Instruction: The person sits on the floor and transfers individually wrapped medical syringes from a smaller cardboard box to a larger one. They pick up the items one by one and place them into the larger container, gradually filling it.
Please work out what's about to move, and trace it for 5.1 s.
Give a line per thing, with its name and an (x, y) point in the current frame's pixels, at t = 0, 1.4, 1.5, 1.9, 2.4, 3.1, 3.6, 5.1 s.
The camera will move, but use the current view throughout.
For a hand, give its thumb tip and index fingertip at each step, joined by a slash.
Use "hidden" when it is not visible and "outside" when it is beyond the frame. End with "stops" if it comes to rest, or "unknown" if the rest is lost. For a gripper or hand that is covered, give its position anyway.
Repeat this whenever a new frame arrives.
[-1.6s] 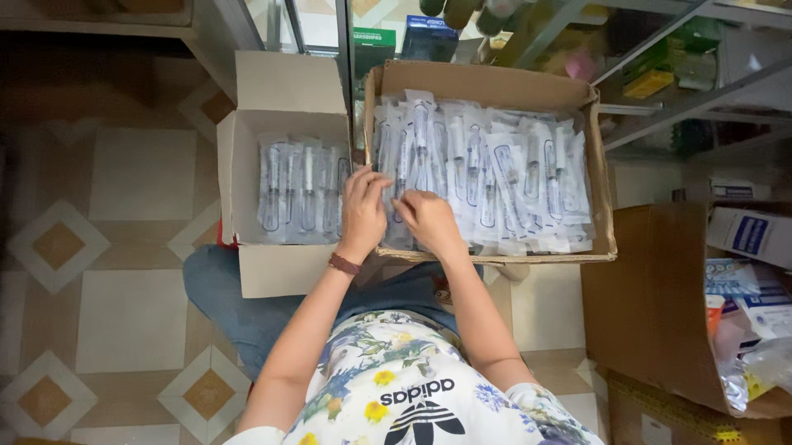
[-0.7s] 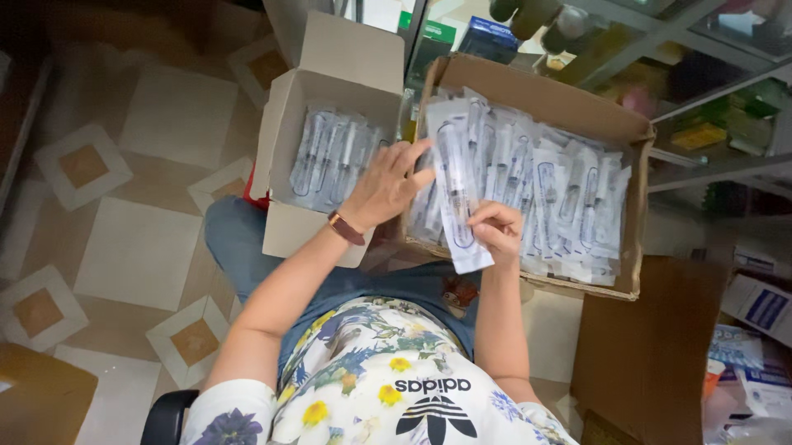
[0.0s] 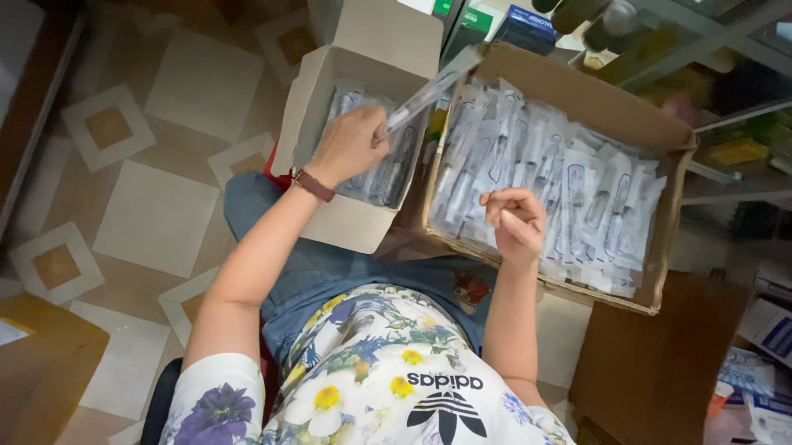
wrapped syringe: (418, 101) (377, 145) (376, 143) (373, 147) (383, 151) stops
wrapped syringe: (505, 127) (505, 127) (505, 127) (505, 127) (505, 127) (508, 135) (529, 131) (361, 144)
left hand: (384, 141)/(374, 134) (371, 168)/(369, 144) (367, 154)/(363, 140) (367, 171)/(363, 144) (371, 170)/(368, 156) (462, 194)/(471, 177) (462, 181)/(468, 160) (366, 167)/(350, 141)
right hand: (507, 217)/(501, 199) (479, 216)/(474, 197) (478, 215)/(474, 197) (476, 215)/(472, 197) (511, 190)/(510, 182) (491, 197)/(504, 158) (571, 192)/(566, 175) (514, 187)/(505, 177)

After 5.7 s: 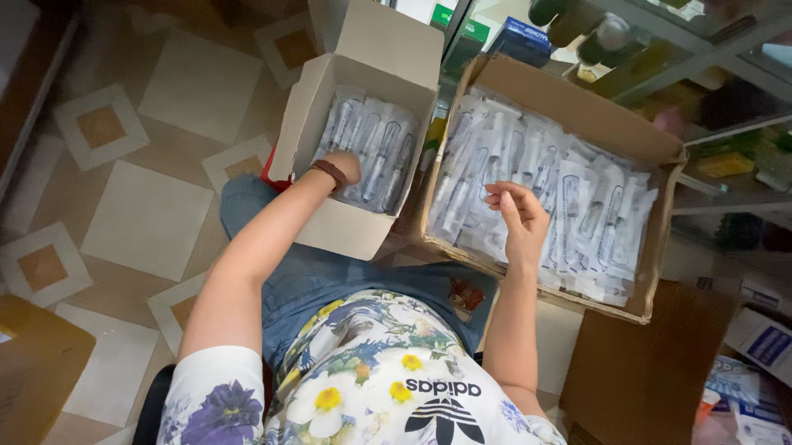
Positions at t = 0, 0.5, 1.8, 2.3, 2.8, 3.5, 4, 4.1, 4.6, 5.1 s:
wrapped syringe: hidden hidden (495, 168) (465, 137) (357, 124) (350, 141) (357, 147) stops
wrapped syringe: hidden hidden hidden hidden hidden hidden (463, 157) (463, 157) (468, 169) (492, 156)
left hand: (352, 173)/(350, 171) (366, 151)/(361, 140) (456, 185)/(456, 166) (449, 168)/(444, 124) (341, 144)/(340, 124) (336, 161)/(337, 158) (423, 161)/(423, 147) (441, 177)/(443, 157) (443, 182)/(446, 164) (462, 191)/(456, 186)
right hand: (505, 194)/(498, 185) (503, 190)/(500, 184) (496, 196)/(495, 198) (482, 199)/(476, 197) (469, 198)/(469, 195) (463, 203)/(465, 195) (467, 199)/(469, 192) (464, 200)/(466, 193) (468, 189)/(471, 190) (485, 189)/(485, 191)

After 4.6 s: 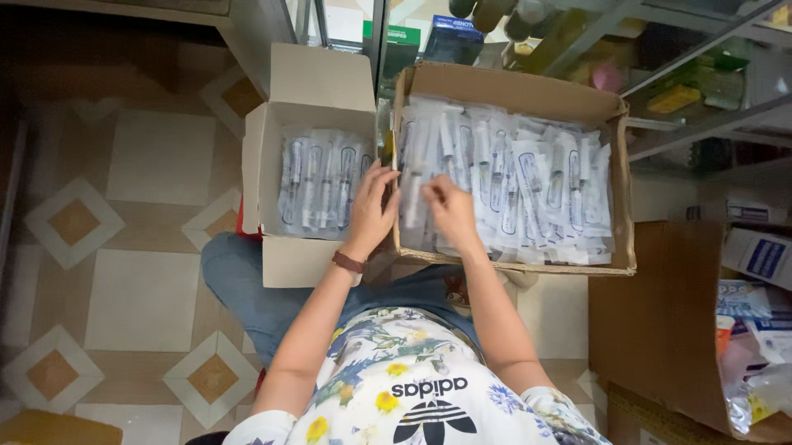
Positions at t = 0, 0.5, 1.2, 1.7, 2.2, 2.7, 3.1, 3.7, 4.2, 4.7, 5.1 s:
wrapped syringe: (418, 173) (434, 155) (304, 154) (286, 174) stops
wrapped syringe: hidden hidden hidden hidden hidden hidden (481, 160) (483, 157) (445, 148) (402, 148) (340, 161)
left hand: (397, 192)/(394, 174) (415, 195)/(410, 192) (314, 173)/(308, 173) (291, 186)/(289, 185) (297, 197)/(299, 195) (304, 201)/(302, 198) (381, 179)/(381, 159) (442, 211)/(447, 198) (447, 198)/(439, 171) (404, 173)/(395, 149) (341, 171)/(326, 151)
right hand: (425, 191)/(428, 192) (438, 187)/(440, 189) (426, 192)/(424, 191) (421, 194)/(420, 192) (421, 193)/(420, 191) (427, 191)/(424, 188) (500, 165)/(498, 161) (484, 181)/(489, 178) (485, 185)/(485, 188) (450, 191)/(450, 194) (443, 190)/(442, 191)

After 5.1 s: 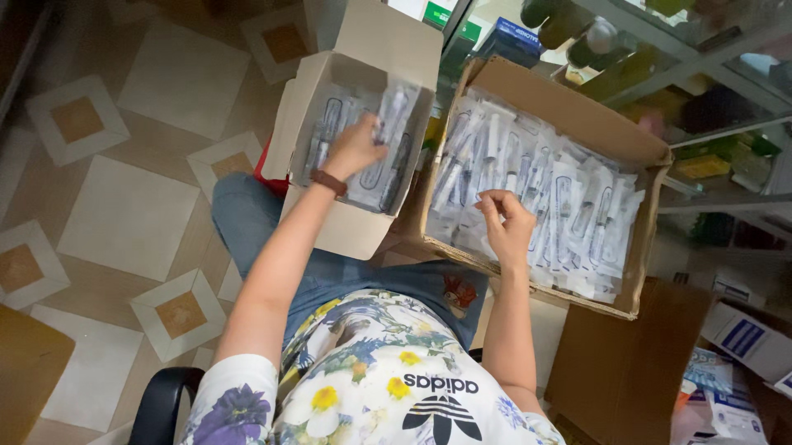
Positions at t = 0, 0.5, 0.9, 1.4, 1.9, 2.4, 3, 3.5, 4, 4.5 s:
wrapped syringe: (385, 138) (382, 155) stops
wrapped syringe: hidden hidden hidden (499, 152) (499, 152) (526, 170) (486, 138) (373, 129) (360, 140) (362, 144)
left hand: (384, 149)/(374, 124) (385, 159)/(386, 144) (387, 153)/(394, 136) (449, 165)/(456, 153) (468, 213)/(478, 196) (473, 211)/(481, 193) (484, 154)/(488, 142) (371, 146)/(362, 124) (369, 154)/(368, 133) (376, 159)/(370, 153)
right hand: (486, 196)/(484, 196) (478, 201)/(478, 198) (480, 202)/(480, 199) (502, 199)/(512, 190) (478, 216)/(493, 190) (545, 205)/(540, 204) (508, 211)/(509, 205) (484, 207)/(495, 187) (477, 209)/(482, 197) (481, 206)/(484, 198)

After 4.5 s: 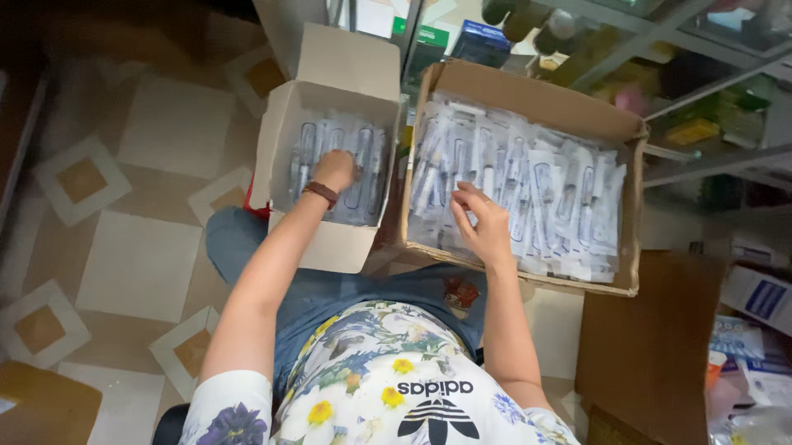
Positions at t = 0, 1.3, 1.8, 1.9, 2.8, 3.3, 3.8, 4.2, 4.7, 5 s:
wrapped syringe: hidden (463, 159) (420, 182) (413, 194) (329, 143) (332, 150) stops
left hand: (355, 171)/(349, 166) (418, 171)/(424, 146) (411, 174)/(414, 168) (404, 190)/(399, 189) (329, 172)/(339, 158) (336, 158)/(337, 137) (339, 153)/(343, 142) (334, 170)/(349, 142) (333, 175)/(349, 144) (338, 174)/(348, 149)
right hand: (455, 203)/(457, 194) (465, 191)/(462, 195) (442, 217)/(445, 225) (440, 224)/(444, 231) (440, 202)/(436, 203) (437, 202)/(433, 203) stops

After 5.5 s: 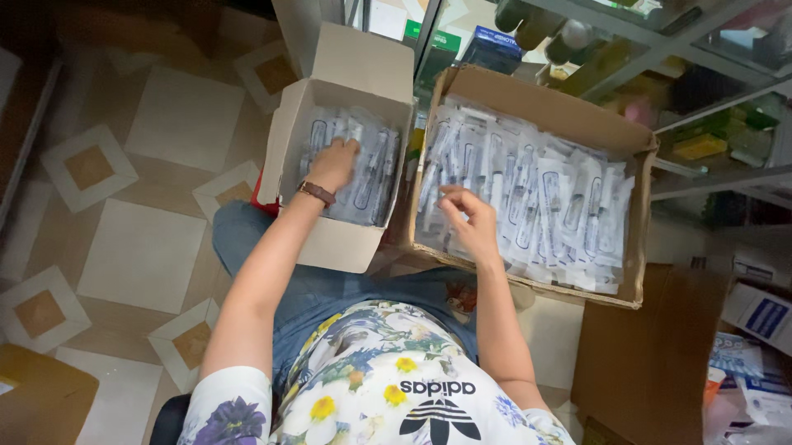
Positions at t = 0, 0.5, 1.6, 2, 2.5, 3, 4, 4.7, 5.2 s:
wrapped syringe: (434, 158) (434, 158) (434, 163) (452, 156) (425, 193) (315, 122) (324, 155) (339, 157) (339, 157)
left hand: (349, 161)/(355, 149) (372, 175)/(371, 161) (416, 195)/(417, 183) (410, 187)/(409, 150) (411, 174)/(428, 156) (323, 146)/(311, 130) (339, 167)/(340, 134) (457, 221)/(465, 202) (456, 221)/(462, 205)
right hand: (446, 202)/(445, 200) (493, 187)/(493, 183) (448, 179)/(436, 170) (464, 168)/(463, 157) (451, 185)/(444, 176) (465, 172)/(452, 160) (504, 154)/(498, 145) (487, 181)/(503, 162) (486, 189)/(503, 160)

